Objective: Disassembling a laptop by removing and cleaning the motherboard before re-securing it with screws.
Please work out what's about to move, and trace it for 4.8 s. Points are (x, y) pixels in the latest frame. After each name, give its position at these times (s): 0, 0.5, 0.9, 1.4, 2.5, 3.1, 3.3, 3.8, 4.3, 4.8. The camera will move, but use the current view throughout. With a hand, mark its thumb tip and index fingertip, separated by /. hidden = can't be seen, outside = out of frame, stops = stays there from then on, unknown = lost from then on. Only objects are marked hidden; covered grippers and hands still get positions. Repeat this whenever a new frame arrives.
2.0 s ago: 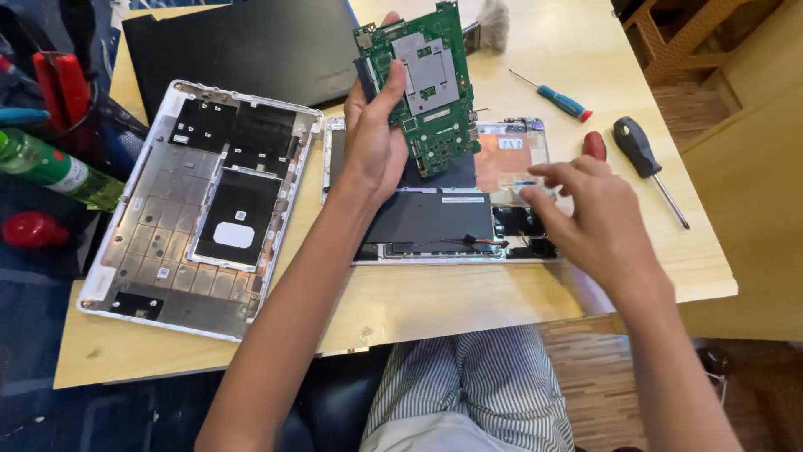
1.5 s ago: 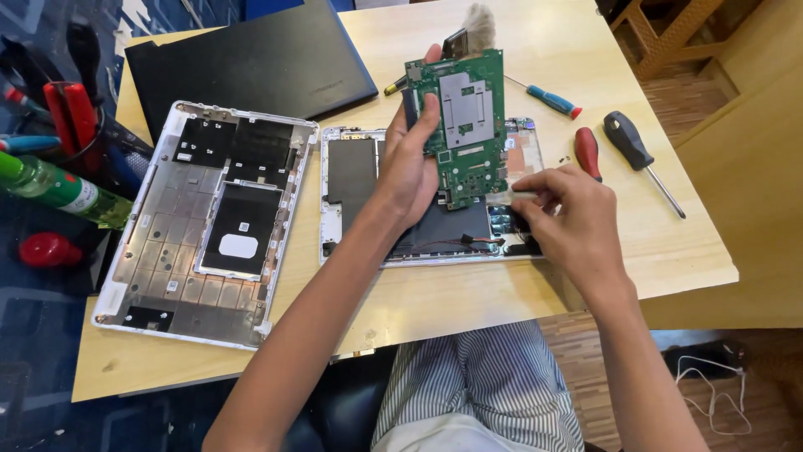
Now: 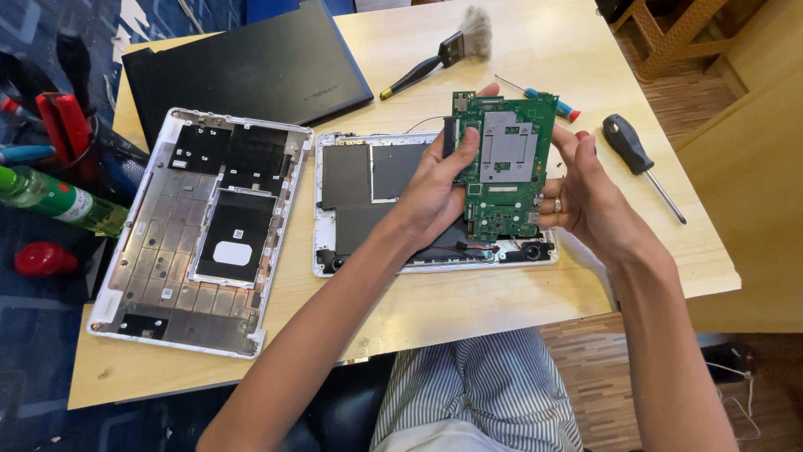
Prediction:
left hand: (482, 119)/(504, 114) (488, 120)/(510, 117) (487, 119)/(509, 117) (473, 127)/(478, 96) (490, 136)/(492, 124) (485, 134)/(489, 95) (490, 136)/(495, 95) (488, 133)/(494, 94) (483, 134)/(481, 99) (490, 132)/(494, 106)
right hand: (595, 134)/(536, 122) (604, 129)/(539, 124) (603, 138)/(534, 135) (521, 221)/(522, 178) (533, 206)/(538, 162) (533, 201)/(561, 147) (537, 197)/(563, 149) (541, 188)/(558, 144) (515, 211)/(520, 191) (520, 193)/(521, 182)

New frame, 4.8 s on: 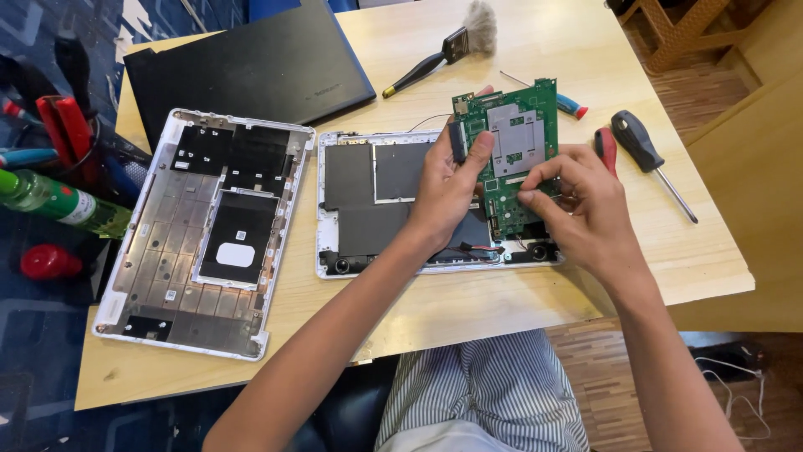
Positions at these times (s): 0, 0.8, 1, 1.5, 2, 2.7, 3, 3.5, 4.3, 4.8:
left hand: (493, 129)/(497, 103) (511, 144)/(508, 141) (508, 151)/(503, 138) (514, 188)/(480, 119) (512, 186)/(470, 117) (516, 190)/(476, 117) (515, 192)/(476, 119) (516, 198)/(489, 122) (519, 195)/(486, 120) (520, 189)/(478, 116)
right hand: (524, 192)/(525, 180) (514, 187)/(548, 140) (511, 180)/(539, 143) (505, 187)/(521, 146) (511, 182)/(517, 148) (509, 183)/(517, 149) (510, 179)/(517, 143) (513, 198)/(527, 146) (512, 182)/(524, 145) (515, 183)/(527, 140)

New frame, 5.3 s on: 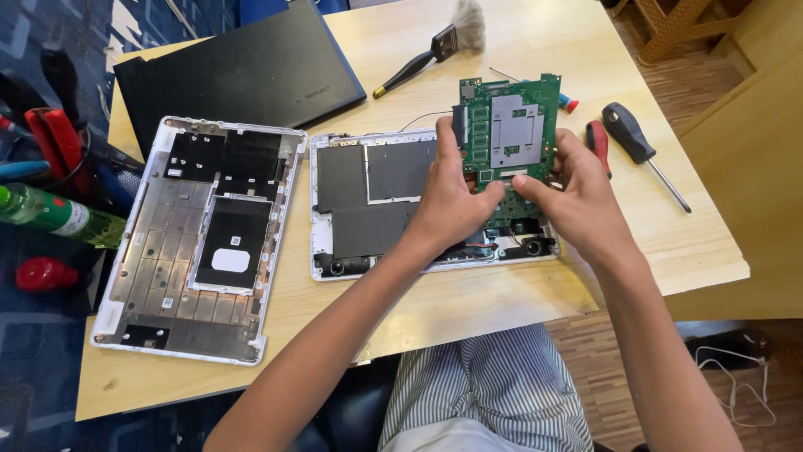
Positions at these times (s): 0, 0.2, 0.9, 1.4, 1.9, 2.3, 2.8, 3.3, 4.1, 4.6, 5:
left hand: (505, 187)/(465, 114) (502, 185)/(463, 115) (499, 183)/(466, 116) (507, 183)/(459, 117) (507, 186)/(460, 113) (501, 179)/(448, 116) (476, 176)/(473, 130) (476, 183)/(485, 142) (480, 160)/(486, 128) (472, 167)/(478, 137) (476, 152)/(469, 152)
right hand: (506, 178)/(515, 134) (503, 187)/(513, 137) (503, 177)/(514, 147) (505, 174)/(514, 135) (507, 172)/(514, 135) (501, 181)/(511, 130) (502, 183)/(520, 123) (503, 185)/(515, 143) (497, 185)/(508, 133) (506, 179)/(508, 145) (545, 119)/(505, 115)

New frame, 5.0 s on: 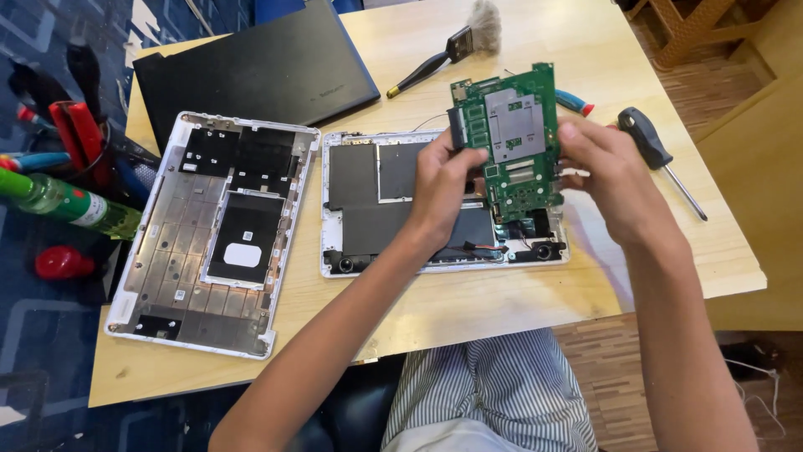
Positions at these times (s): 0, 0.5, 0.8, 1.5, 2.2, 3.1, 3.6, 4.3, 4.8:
green laptop motherboard: (512, 141) (526, 177) (526, 179) (518, 186) (518, 195) (516, 188) (518, 182) stops
left hand: (486, 154)/(480, 154) (495, 160)/(481, 117) (443, 135)/(451, 113) (471, 169)/(481, 126) (520, 278)/(525, 151) (504, 252)/(512, 192) (509, 244)/(512, 194) (515, 245)/(512, 194) (514, 251)/(511, 193)
right hand: (558, 122)/(517, 117) (567, 177)/(569, 126) (575, 177)/(561, 137) (556, 203)/(558, 159) (558, 215)/(558, 188) (541, 250)/(561, 225) (522, 257)/(539, 243) (529, 255)/(533, 247) (553, 248)/(567, 218)

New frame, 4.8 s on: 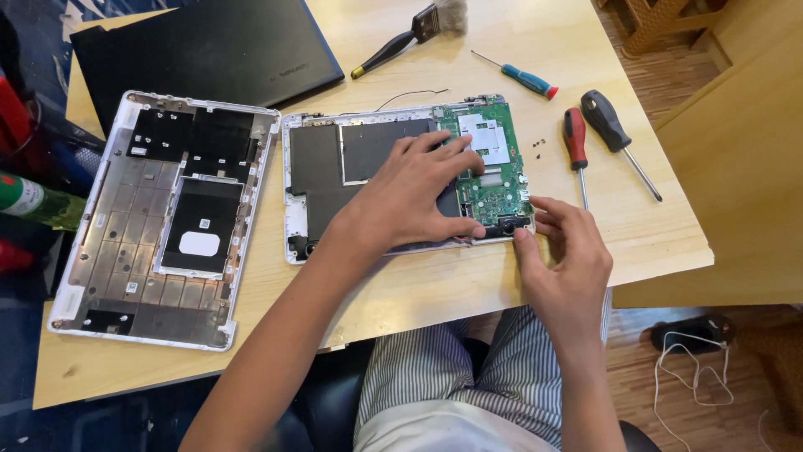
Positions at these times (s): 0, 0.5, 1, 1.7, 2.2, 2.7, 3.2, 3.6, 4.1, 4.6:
black-handled screwdriver: (616, 136) (616, 136) (616, 136) (616, 136) (616, 136) (616, 136) (616, 136) (608, 130) (691, 91) (473, 64)
left hand: (483, 234)/(480, 176) (493, 237)/(493, 171) (478, 171)/(452, 107) (454, 138)/(445, 100) (457, 140)/(446, 108) (455, 142)/(456, 118) (397, 64)/(378, 43) (415, 67)/(414, 55) (367, 137)/(378, 135) (255, 109)/(274, 62)
right hand: (520, 230)/(534, 199) (521, 225)/(529, 199) (527, 226)/(531, 210) (522, 229)/(526, 217) (520, 232)/(525, 212) (498, 218)/(508, 192) (600, 179)/(609, 159) (589, 135)/(613, 110) (695, 67)/(719, 32) (465, 34)/(503, 11)

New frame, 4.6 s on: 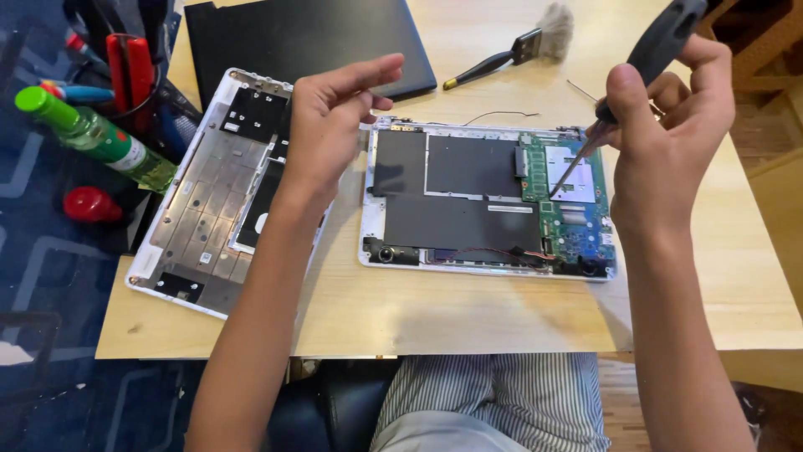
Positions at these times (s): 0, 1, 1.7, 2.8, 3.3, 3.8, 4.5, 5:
black-handled screwdriver: (624, 95) (709, 195) stops
red-handled long screwdriver: (659, 213) (659, 213) (690, 200) (645, 79) (619, 96) outside (505, 0) (611, 40)
tiny black screw: hidden hidden hidden hidden (505, 143) (450, 94) (424, 117) (555, 99)
left hand: (367, 102)/(399, 60) (447, 158)/(457, 124) (464, 188)/(464, 160) (476, 164)/(502, 147) (500, 148)/(507, 148) (451, 104)/(456, 104) (406, 117)/(420, 104) (414, 141)/(418, 138)
right hand: (617, 64)/(656, 47) (707, 197)/(719, 211) (677, 205)/(696, 191) (618, 75)/(676, 47) (583, 92)/(634, 54) (466, 9)/outside (465, 2)/outside outside/(687, 15)

